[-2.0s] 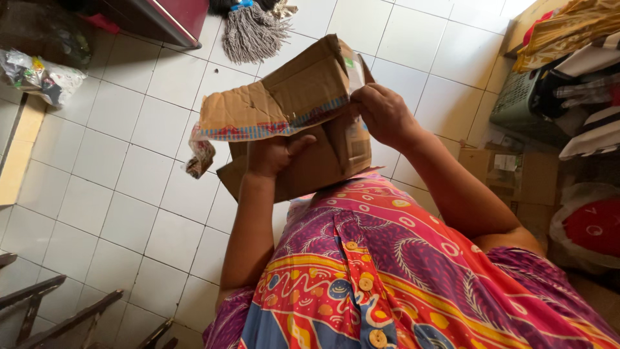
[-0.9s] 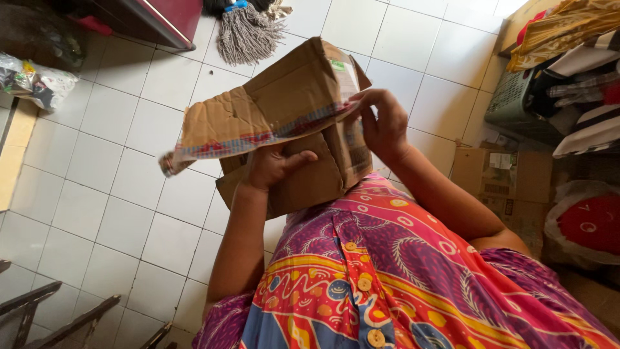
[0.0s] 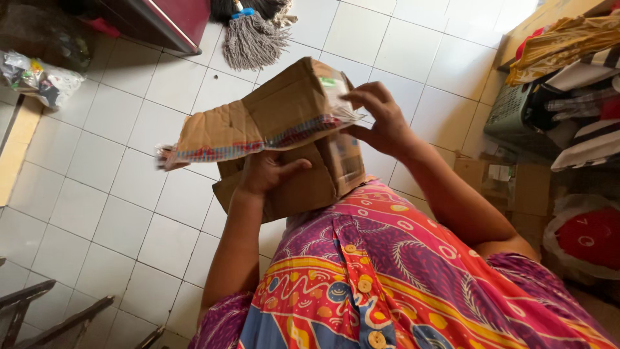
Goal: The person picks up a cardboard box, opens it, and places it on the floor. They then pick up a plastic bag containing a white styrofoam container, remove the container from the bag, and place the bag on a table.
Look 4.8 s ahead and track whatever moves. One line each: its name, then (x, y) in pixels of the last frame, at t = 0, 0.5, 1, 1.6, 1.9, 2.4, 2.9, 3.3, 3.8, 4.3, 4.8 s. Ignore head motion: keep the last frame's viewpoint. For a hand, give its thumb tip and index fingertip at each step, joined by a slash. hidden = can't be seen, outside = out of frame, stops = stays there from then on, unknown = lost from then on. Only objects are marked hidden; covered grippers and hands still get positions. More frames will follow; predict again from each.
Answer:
brown cardboard box: (286, 139) (291, 140) (308, 92) (327, 130) (336, 132) (332, 128) (342, 134) (368, 132) (355, 136) (339, 141) (352, 171)
left hand: (307, 166)/(301, 142) (327, 170)/(324, 140) (333, 169)/(320, 154) (361, 194)/(352, 197) (359, 198)/(347, 196) (324, 156)/(286, 124) (285, 143)/(284, 129) (285, 177)/(293, 159) (307, 183)/(305, 173) (311, 196)/(315, 178) (297, 200)/(302, 192)
right hand: (345, 128)/(346, 98) (377, 83)/(380, 81) (458, 7)/(449, 8) (330, 145)/(326, 136) (328, 143)/(338, 138) (317, 160)/(342, 159) (382, 143)/(392, 149) (444, 112)/(437, 133) (402, 157)/(405, 155) (342, 162)/(347, 163) (348, 191)/(354, 192)

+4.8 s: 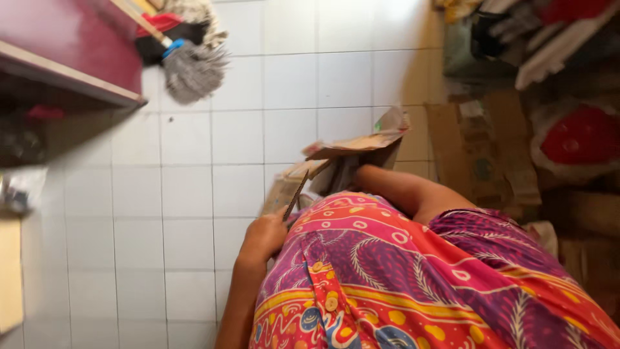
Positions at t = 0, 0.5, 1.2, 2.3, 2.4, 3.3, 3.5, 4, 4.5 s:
brown cardboard box: (329, 170) (410, 189) (427, 214) (404, 209) (415, 210) (589, 166) (596, 141) stops
left hand: (284, 220)/(287, 209) (317, 219)/(314, 210) (335, 208)/(339, 194) (314, 186)/(325, 183) (320, 181)/(330, 180) (451, 124)/(475, 120) (414, 148)/(424, 144) (390, 130)/(393, 126) (394, 123)/(396, 119)
right hand: (333, 189)/(339, 188) (366, 207)/(372, 208) (403, 216)/(400, 215) (396, 228)/(392, 214) (397, 229)/(393, 215) (480, 210)/(490, 196) (473, 215)/(479, 200) (474, 227)/(475, 219) (464, 221)/(468, 217)

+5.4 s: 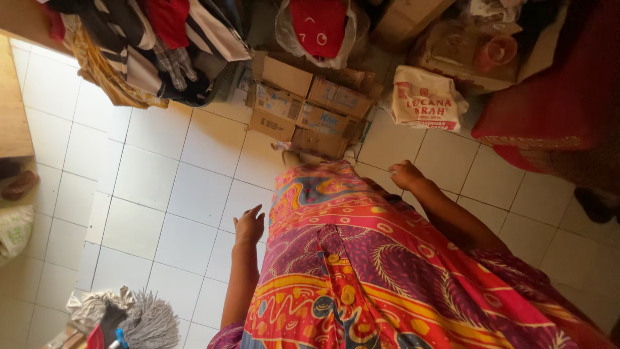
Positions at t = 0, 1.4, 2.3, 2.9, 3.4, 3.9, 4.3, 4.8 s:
left hand: (263, 213)/(260, 204) (284, 216)/(280, 210) (277, 208)/(273, 201) (288, 236)/(284, 231) (279, 257)/(276, 251) (300, 326)/(294, 322) outside outside
right hand: (387, 176)/(386, 167) (399, 161)/(394, 152) (398, 175)/(395, 176) (380, 145)/(376, 137) (333, 169)/(326, 160) (279, 259)/(276, 251) (257, 345)/(255, 344) outside

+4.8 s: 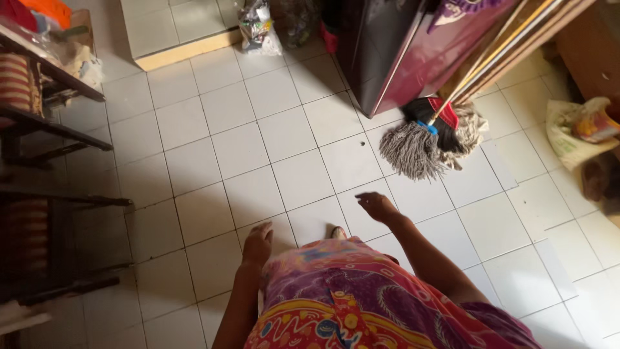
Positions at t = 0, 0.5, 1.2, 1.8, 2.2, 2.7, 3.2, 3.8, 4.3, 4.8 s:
clear plastic bag of mixed trash: (258, 29) (258, 29) (258, 29) (258, 29) (258, 29) (258, 29) (263, 33) (248, 21) outside (221, 3)
left hand: (271, 230)/(270, 222) (246, 168)/(244, 165) (231, 44)/(230, 41) outside outside outside outside outside outside outside
right hand: (360, 202)/(357, 197) (316, 133)/(312, 131) (297, 51)/(296, 51) (265, 12)/(264, 14) (244, 3)/(245, 6) (255, 10)/(256, 13) (270, 9)/(273, 10) (244, 3)/(243, 5) outside outside

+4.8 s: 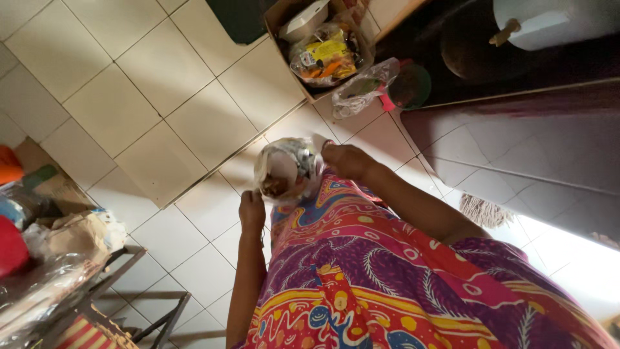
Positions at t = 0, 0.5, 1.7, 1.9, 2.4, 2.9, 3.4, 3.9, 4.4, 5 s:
clear plastic bag of mixed trash: (289, 172) (292, 151) (283, 165) (285, 171) (270, 167) (264, 171) (256, 136) (255, 117) (256, 129) (250, 115)
left hand: (256, 191)/(256, 195) (264, 171)/(267, 174) (283, 173)/(285, 177) (268, 174)/(271, 179) (246, 178)/(251, 187) (234, 178)/(243, 185) (227, 146)/(235, 157) (230, 127)/(236, 139) (232, 140)/(239, 150) (226, 129)/(235, 140)
right hand: (331, 165)/(329, 161) (342, 138)/(341, 137) (295, 178)/(288, 161) (298, 185)/(281, 167) (296, 189)/(290, 180) (297, 179)/(288, 174) (288, 116)/(285, 111) (301, 76)/(301, 77) (297, 59)/(299, 66) (312, 40)/(313, 42)

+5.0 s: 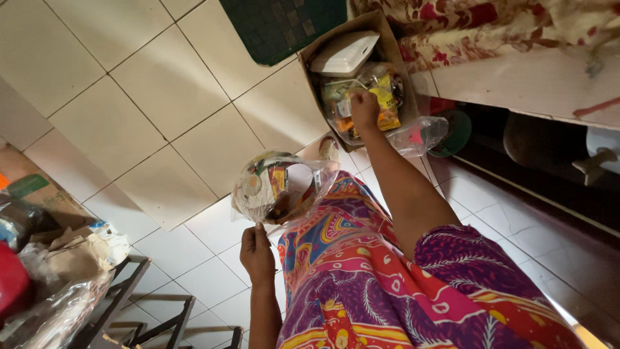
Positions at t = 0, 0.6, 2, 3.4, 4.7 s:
clear plastic bag of mixed trash: (279, 188) (281, 186) (273, 204) (248, 226) (254, 289)
white styrofoam container: (344, 53) (346, 52) (382, 95) (293, 154) (249, 240)
left hand: (259, 225)/(267, 235) (265, 226)/(274, 235) (248, 236)/(256, 241) (221, 247)/(215, 236) (218, 278)/(228, 290)
right hand: (353, 93)/(353, 92) (351, 59)/(350, 63) (391, 115)/(391, 116) (336, 185)/(332, 182) (304, 260)/(296, 251)

